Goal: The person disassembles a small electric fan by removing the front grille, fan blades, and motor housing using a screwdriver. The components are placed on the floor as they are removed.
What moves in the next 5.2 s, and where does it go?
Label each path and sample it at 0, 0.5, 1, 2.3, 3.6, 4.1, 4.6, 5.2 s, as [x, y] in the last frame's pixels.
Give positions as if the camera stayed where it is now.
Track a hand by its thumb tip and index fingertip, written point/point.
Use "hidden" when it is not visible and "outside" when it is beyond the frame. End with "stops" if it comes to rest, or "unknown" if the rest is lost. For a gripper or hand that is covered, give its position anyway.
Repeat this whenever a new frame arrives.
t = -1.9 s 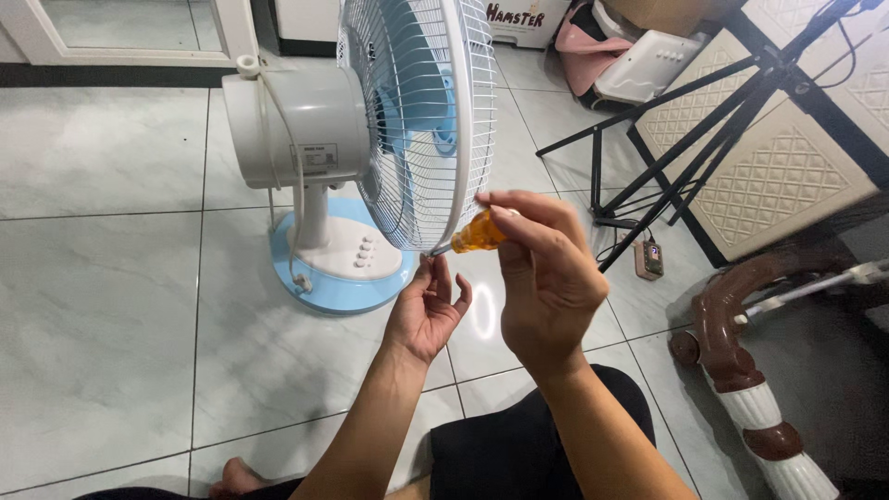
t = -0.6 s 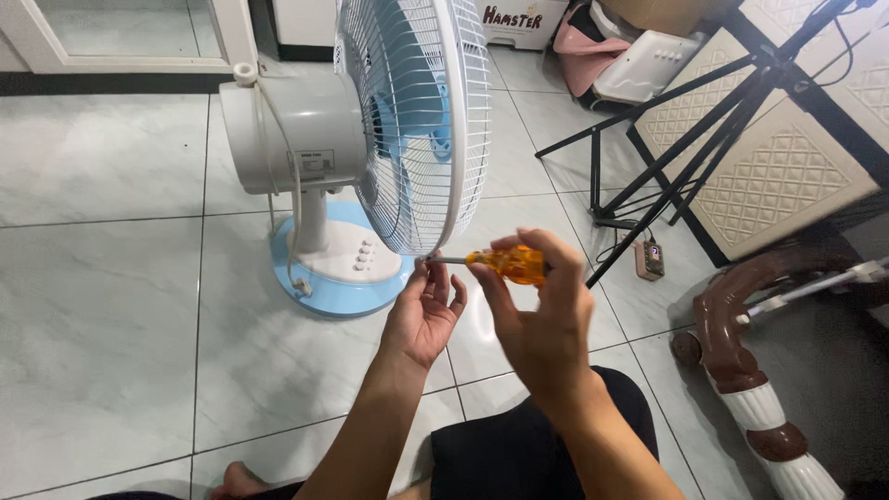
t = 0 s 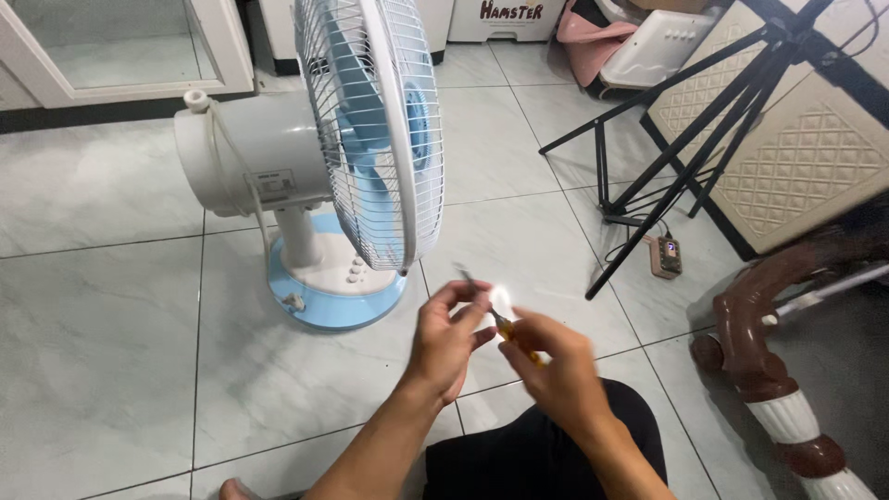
orange-handled screwdriver: [503, 325] [463, 267] [464, 286] stops
white front wire grille: [421, 128] [421, 128] [421, 128] [365, 159] [430, 244] [447, 249] [436, 240] [440, 226]
round blue grille cap: [418, 125] [418, 125] [418, 125] [381, 172] [428, 244] [444, 248] [434, 240] [438, 227]
white rear wire grille: [347, 132] [347, 132] [344, 109] [285, 109] [244, 109] stops
fan body with white motor and blue base: [294, 215] [294, 215] [294, 215] [256, 211] [289, 230] stops
left hand: [484, 294]/[488, 289] [444, 299]/[394, 279] [433, 241]/[358, 134] [218, 150]/[201, 59] [388, 330]/[365, 289] [408, 338]/[385, 294] [402, 332]/[377, 288] [410, 315]/[385, 274]
right hand: [504, 345]/[506, 314] [466, 297]/[469, 288] [445, 165]/[449, 151] [432, 97]/[441, 100] [494, 258]/[492, 235] [452, 271]/[460, 239] [446, 266]/[453, 231] [441, 249]/[456, 219]

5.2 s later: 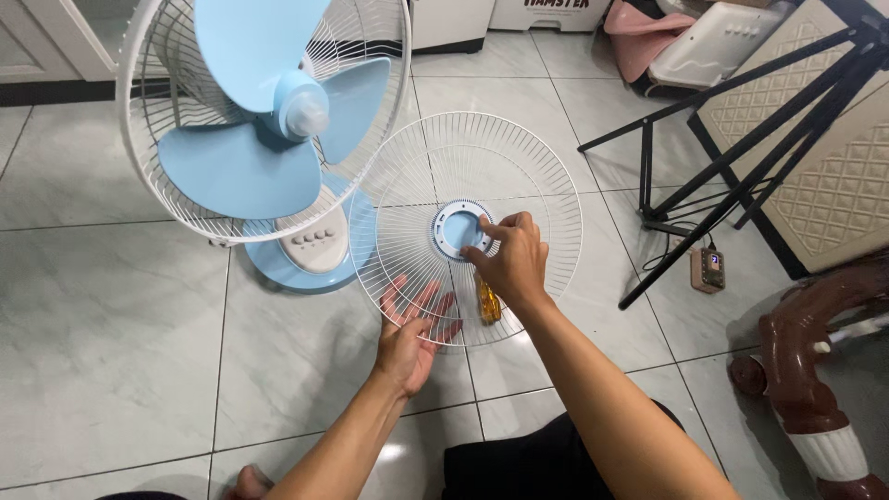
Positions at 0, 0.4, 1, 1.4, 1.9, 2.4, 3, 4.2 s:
white front wire grille: [465, 231] [465, 231] [465, 234] [468, 233] [460, 227] [489, 200] [479, 203] [478, 194]
round blue grille cap: [463, 231] [462, 231] [461, 233] [448, 244] [448, 244] [449, 246] [447, 239] [462, 214]
left hand: [427, 323]/[403, 277] [429, 322]/[406, 277] [431, 326]/[406, 277] [432, 327]/[410, 276] [426, 305]/[405, 263] [472, 263]/[440, 231] [442, 269]/[439, 264] [412, 227]/[406, 214]
right hand: [464, 255]/[483, 224] [466, 257]/[474, 213] [475, 252]/[444, 223] [468, 254]/[447, 224] [520, 243]/[515, 225] [517, 262]/[518, 257] [510, 265]/[503, 259] [422, 275]/[435, 248]

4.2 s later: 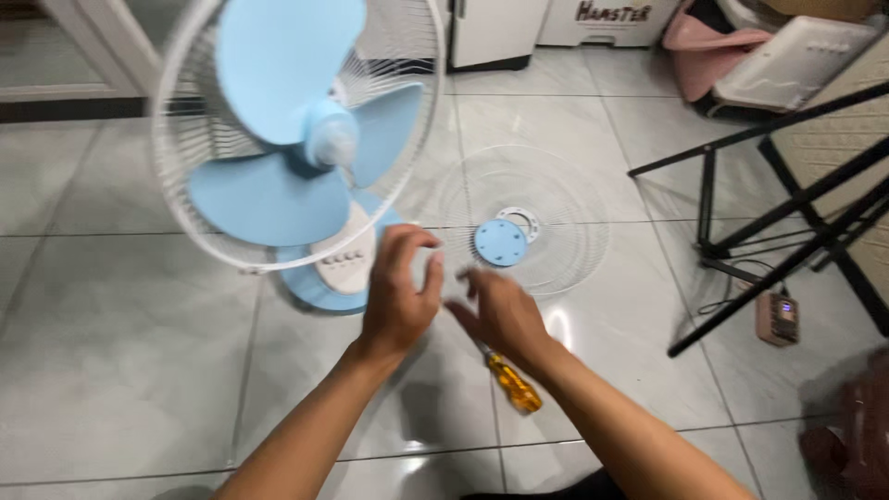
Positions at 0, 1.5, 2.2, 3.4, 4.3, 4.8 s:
blue three-blade propeller: [320, 135] [303, 145] [336, 156] [297, 165] [299, 159] [308, 164]
translucent blade nut: [335, 143] [294, 162] [326, 173] [303, 180] stops
left hand: [437, 260]/[432, 246] [245, 190]/[246, 160] [279, 195]/[287, 183] [203, 182]/[227, 183] [206, 187]/[232, 186] [217, 196]/[240, 185]
right hand: [447, 307]/[463, 278] [285, 182]/[329, 177] [318, 192]/[356, 194] [311, 220]/[319, 185] [497, 174]/[466, 172] [315, 220]/[316, 177]

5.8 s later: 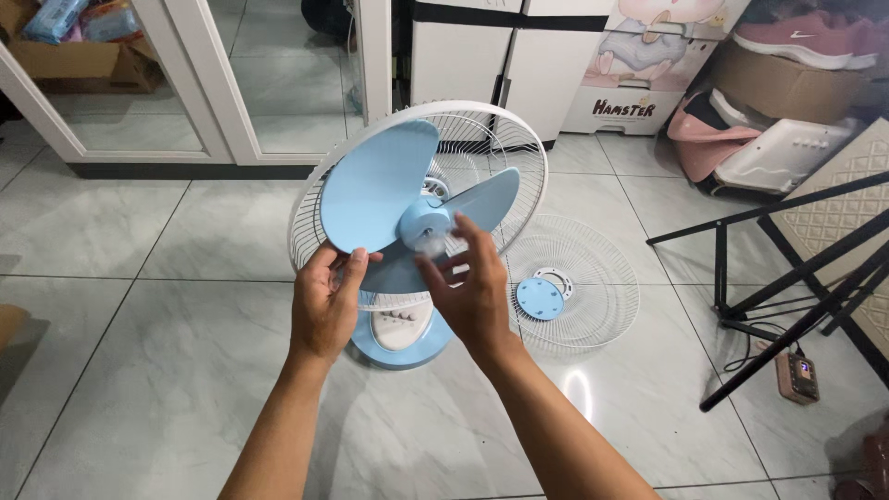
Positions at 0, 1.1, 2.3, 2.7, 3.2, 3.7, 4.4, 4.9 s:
blue three-blade propeller: [425, 222] [430, 220] [434, 231] [436, 233] [434, 246] [495, 290] [579, 268] [557, 276]
left hand: [362, 249]/[372, 242] [368, 248]/[380, 244] [374, 271]/[384, 271] [337, 312]/[310, 300] [343, 265]/[328, 240] [352, 293]/[302, 283] [538, 335]/[535, 313] [408, 279]/[397, 262]
right hand: [421, 261]/[444, 229] [492, 272]/[506, 265] [432, 247]/[465, 232] [435, 251]/[474, 221] [406, 270]/[470, 209] [468, 315]/[530, 262] [561, 272]/[594, 260] [556, 247]/[565, 248]

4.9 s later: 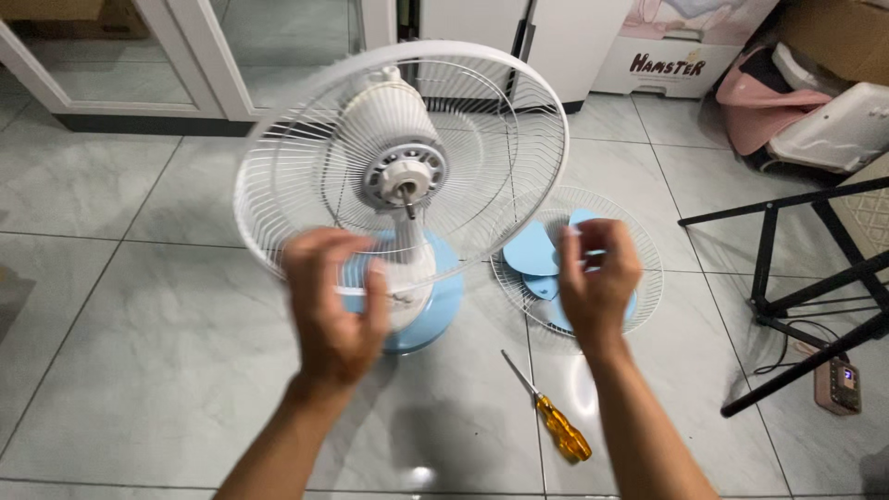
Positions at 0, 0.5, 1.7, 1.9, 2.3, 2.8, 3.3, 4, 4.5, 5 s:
left hand: [377, 266]/[364, 245] [304, 233]/[291, 211] [297, 228]/[308, 222] [298, 229]/[308, 226] [294, 234]/[306, 225] [295, 236]/[307, 227] [297, 236]/[309, 227] [301, 232]/[309, 227] [300, 234]/[311, 230] [300, 240]/[310, 231]
right hand: [568, 232]/[579, 234] [376, 190]/[427, 169] [388, 203]/[412, 175] [401, 212]/[406, 176] [395, 212]/[409, 179] [397, 211]/[398, 182] [390, 212]/[396, 174] [386, 192]/[432, 175] [392, 205]/[408, 167] [384, 207]/[408, 179]

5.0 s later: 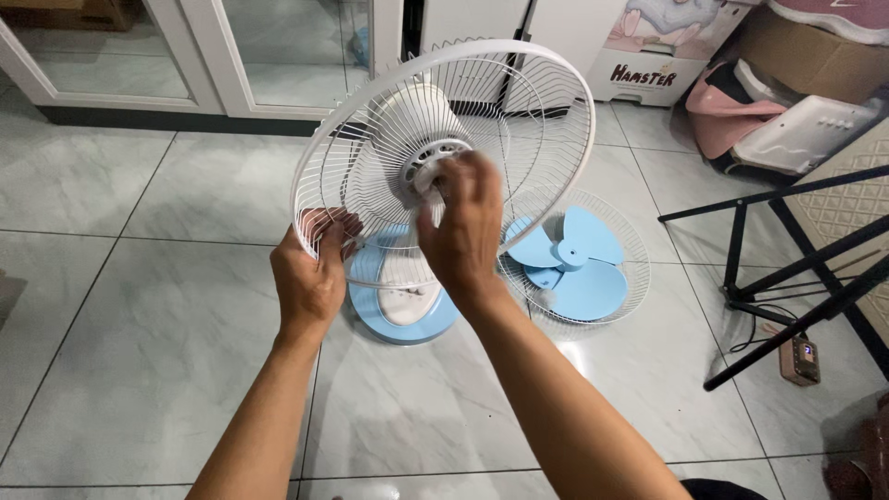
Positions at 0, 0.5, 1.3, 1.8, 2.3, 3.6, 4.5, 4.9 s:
white rear wire grille: [440, 165] [436, 166] [438, 167] [440, 168] [436, 161] [441, 165] [455, 188] [499, 229]
white ring lock nut: [435, 178] [436, 178] [438, 181] [440, 180] [436, 177] [431, 182] [492, 242] [600, 279]
left hand: [336, 225]/[344, 217] [335, 223]/[342, 214] [336, 229]/[342, 221] [338, 229]/[342, 219] [337, 228]/[343, 219] [343, 234]/[350, 226] [357, 255]/[363, 249] [394, 289]/[400, 280]
right hand: [415, 195]/[444, 168] [412, 199]/[457, 161] [417, 201]/[454, 162] [408, 194]/[456, 161] [412, 195]/[447, 161] [423, 208]/[430, 167] [502, 249]/[511, 212] [645, 278]/[598, 240]

